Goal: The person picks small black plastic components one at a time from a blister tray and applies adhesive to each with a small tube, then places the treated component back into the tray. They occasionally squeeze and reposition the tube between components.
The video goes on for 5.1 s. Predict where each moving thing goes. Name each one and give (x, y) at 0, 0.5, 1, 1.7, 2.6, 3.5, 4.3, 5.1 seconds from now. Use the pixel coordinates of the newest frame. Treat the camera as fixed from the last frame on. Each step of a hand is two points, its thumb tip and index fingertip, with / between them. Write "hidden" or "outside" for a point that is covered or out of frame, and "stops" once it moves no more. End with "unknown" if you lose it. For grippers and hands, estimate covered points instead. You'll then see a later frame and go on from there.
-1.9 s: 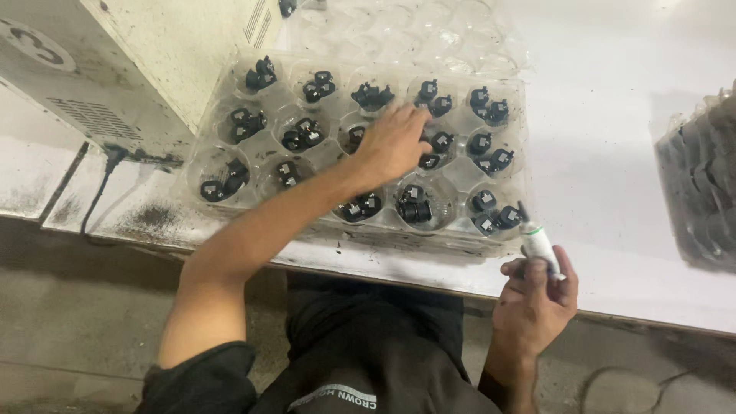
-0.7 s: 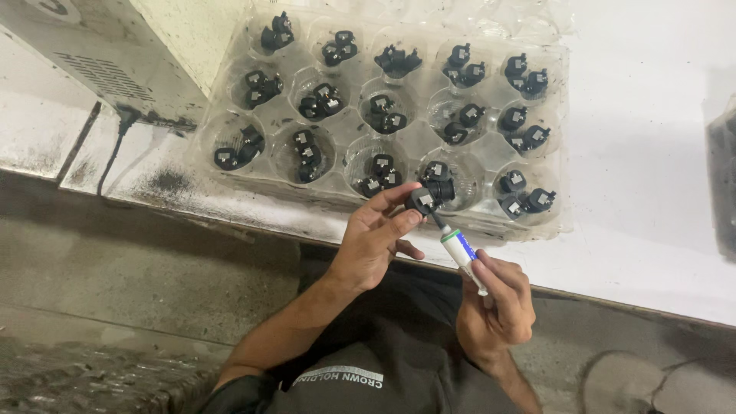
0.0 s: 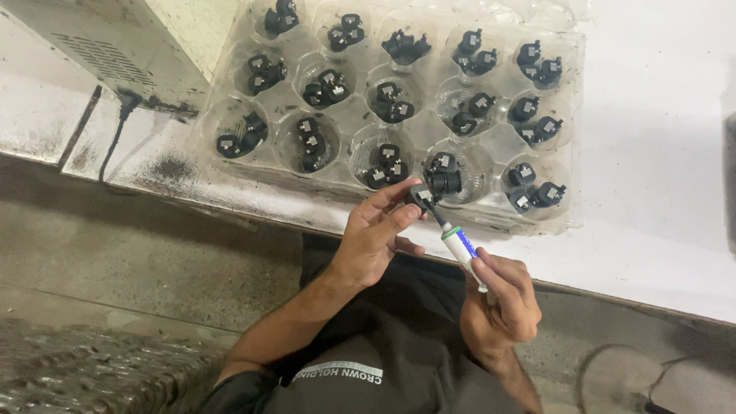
white and blue adhesive tube: (460, 248) (469, 247) (465, 242) (456, 247) (605, 239) (519, 238) (468, 240) (476, 241)
small black plastic component: (421, 195) (424, 210) (427, 211) (418, 206) hidden (460, 94) stops
small black plastic component: (463, 123) (463, 123) (463, 123) (463, 123) hidden (471, 240) (428, 192) (427, 205)
left hand: (410, 212)/(416, 182) (410, 211)/(414, 212) (414, 216)/(417, 214) (400, 203)/(407, 213) (476, 122)/(462, 113) (466, 259)/(470, 232) (418, 211)/(421, 176) (417, 207)/(420, 206)
right hand: (466, 266)/(476, 258) (472, 263)/(482, 260) (473, 259)/(480, 254) (464, 262)/(469, 256) (605, 266)/(620, 257) (527, 259)/(544, 251) (477, 259)/(489, 256) (487, 260)/(497, 257)

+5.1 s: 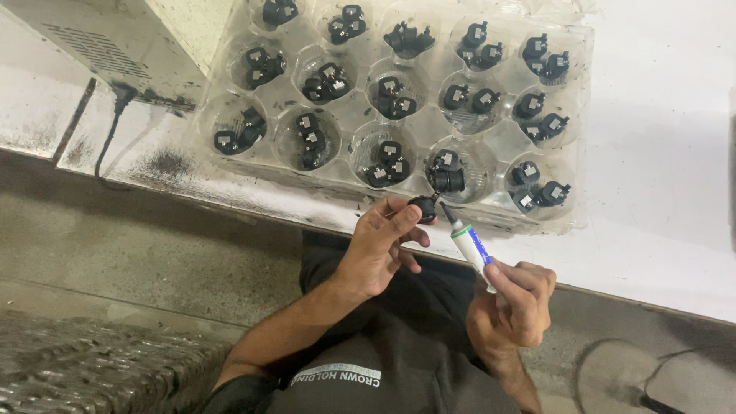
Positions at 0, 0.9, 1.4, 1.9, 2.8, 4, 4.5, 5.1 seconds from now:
white and blue adhesive tube: (471, 247) (465, 248) (509, 230) (579, 238) (490, 252) (488, 251) (483, 243) (472, 242)
small black plastic component: (422, 209) (421, 212) (450, 129) (474, 119) stops
small black plastic component: (454, 181) (454, 181) (454, 181) (452, 184) (448, 191) (444, 208) (442, 209) (434, 201)
left hand: (411, 211)/(415, 210) (408, 212)/(414, 217) (452, 145)/(447, 109) (466, 180)/(459, 168) (429, 205)/(441, 177) (430, 209)/(438, 201) (429, 210)/(430, 212) (419, 197)/(422, 207)
right hand: (482, 267)/(492, 265) (477, 267)/(483, 266) (514, 248)/(531, 245) (589, 260)/(601, 257) (497, 269)/(509, 269) (494, 267)/(504, 269) (491, 262)/(499, 263) (481, 261)/(487, 255)

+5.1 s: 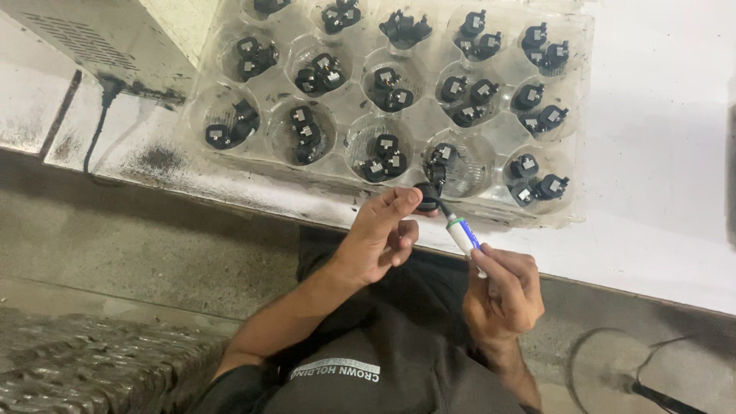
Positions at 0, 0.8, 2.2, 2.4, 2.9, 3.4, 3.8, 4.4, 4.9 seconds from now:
white and blue adhesive tube: (465, 238) (583, 225) (456, 237) (457, 240) (457, 242) (458, 234) (456, 237) (484, 220) (580, 229)
small black plastic component: (425, 197) (465, 177) stops
small black plastic component: (444, 153) hidden (418, 184) (418, 186) (417, 193) (417, 200) (418, 199) (419, 176) (454, 150)
small black plastic component: (436, 173) (436, 173) (436, 173) (436, 173) (436, 173) (436, 173) (436, 173) (436, 173) (464, 212)
left hand: (410, 192)/(414, 203) (436, 154)/(441, 143) (405, 201)/(413, 170) (405, 204)/(414, 170) (403, 202)/(416, 182) (403, 201)/(406, 203) (403, 201)/(405, 206) (418, 191)/(414, 174) (453, 175)/(447, 159)
right hand: (474, 257)/(480, 251) (594, 249)/(604, 236) (472, 258)/(476, 254) (467, 259)/(475, 257) (466, 264)/(471, 263) (468, 254)/(473, 253) (465, 256)/(471, 253) (492, 242)/(501, 237) (580, 246)/(598, 244)

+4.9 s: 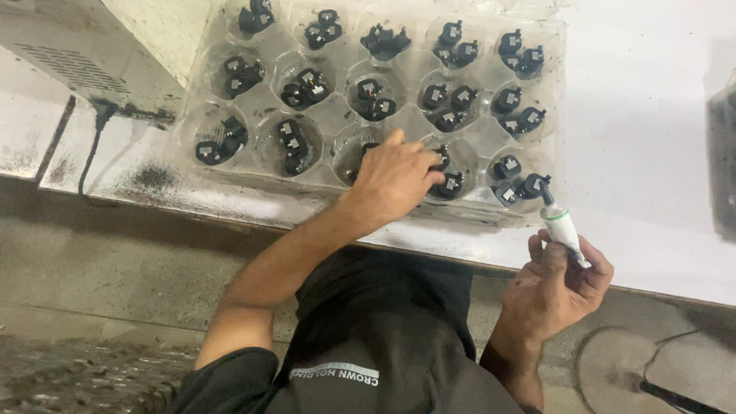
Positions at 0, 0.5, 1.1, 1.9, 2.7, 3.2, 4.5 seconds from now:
white and blue adhesive tube: (561, 229) (498, 243) (454, 250) (445, 245) (447, 239) (447, 243) (541, 226)
small black plastic component: (444, 216) (472, 254) (406, 190) (403, 192) (407, 208) (409, 208) (421, 172)
left hand: (437, 183)/(431, 167) (467, 270)/(479, 243) (394, 208)/(398, 179) (395, 211)/(397, 178) (396, 210)/(398, 205) (396, 212)/(401, 206) (406, 97)/(425, 90)
right hand: (562, 245)/(579, 243) (500, 261)/(510, 256) (464, 266)/(477, 260) (463, 266)/(465, 258) (461, 260)/(467, 253) (464, 260)/(466, 255) (546, 246)/(558, 233)

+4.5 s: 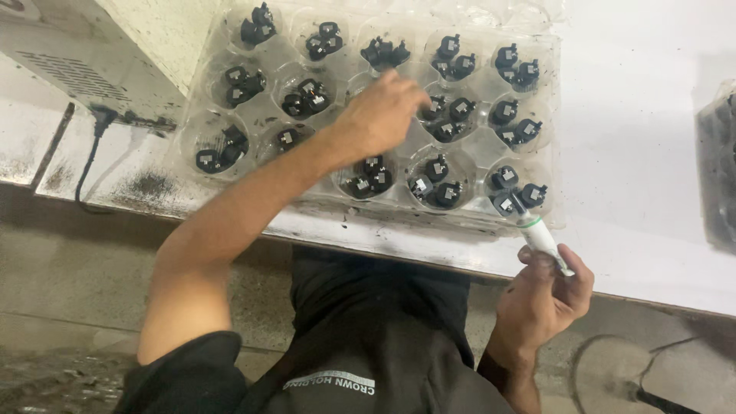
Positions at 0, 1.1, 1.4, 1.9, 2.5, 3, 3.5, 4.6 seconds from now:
white and blue adhesive tube: (541, 239) (507, 252) (518, 253) (457, 244) (442, 238) (439, 241) (441, 251) (447, 246)
small black plastic component: (398, 54) (455, 209) (492, 289) (401, 188) (393, 177) (392, 179) (395, 184) (402, 200)
left hand: (406, 110)/(425, 103) (461, 230)/(454, 211) (479, 306)/(482, 279) (391, 207)/(394, 179) (390, 201)/(397, 173) (389, 206)/(395, 175) (389, 209)/(398, 181) (396, 214)/(397, 211)
right hand: (546, 259)/(558, 246) (513, 270)/(523, 271) (521, 272)/(538, 266) (462, 267)/(471, 260) (452, 254)/(458, 248) (450, 258)/(452, 256) (455, 270)/(456, 266) (458, 265)/(460, 261)

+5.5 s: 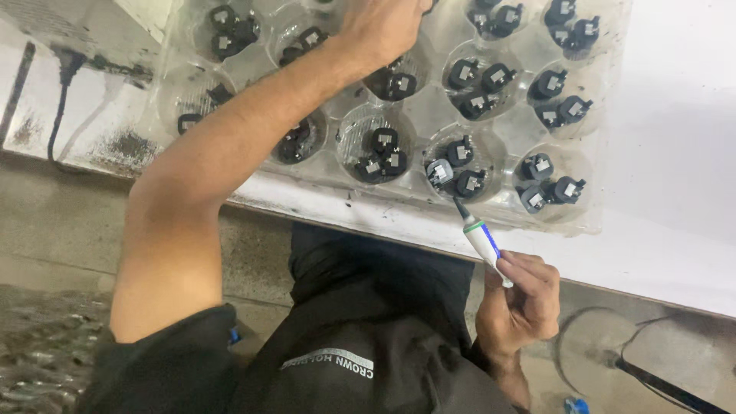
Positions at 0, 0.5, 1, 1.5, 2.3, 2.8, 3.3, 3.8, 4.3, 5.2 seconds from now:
white and blue adhesive tube: (484, 244) (558, 240) (536, 261) (502, 232) (454, 242) (458, 249) (466, 248) (463, 244) (462, 248) (516, 249)
small black plastic component: (423, 69) (424, 5) stops
small black plastic component: hidden hidden (493, 238) (452, 240) (413, 185) (414, 188) (422, 203) (421, 204) (421, 207) outside
left hand: outside/(420, 4) outside (498, 261)/(508, 232) (450, 257)/(459, 221) (405, 209)/(409, 168) (406, 209)/(412, 170) (410, 211)/(414, 198) (410, 211)/(413, 203) (407, 208)/(411, 210) outside
right hand: (492, 261)/(505, 261) (564, 257)/(581, 247) (526, 273)/(552, 284) (498, 246)/(518, 248) (458, 256)/(468, 253) (462, 262)/(471, 262) (473, 262)/(483, 264) (478, 269)/(476, 258) (467, 266)/(476, 263) (519, 266)/(532, 263)

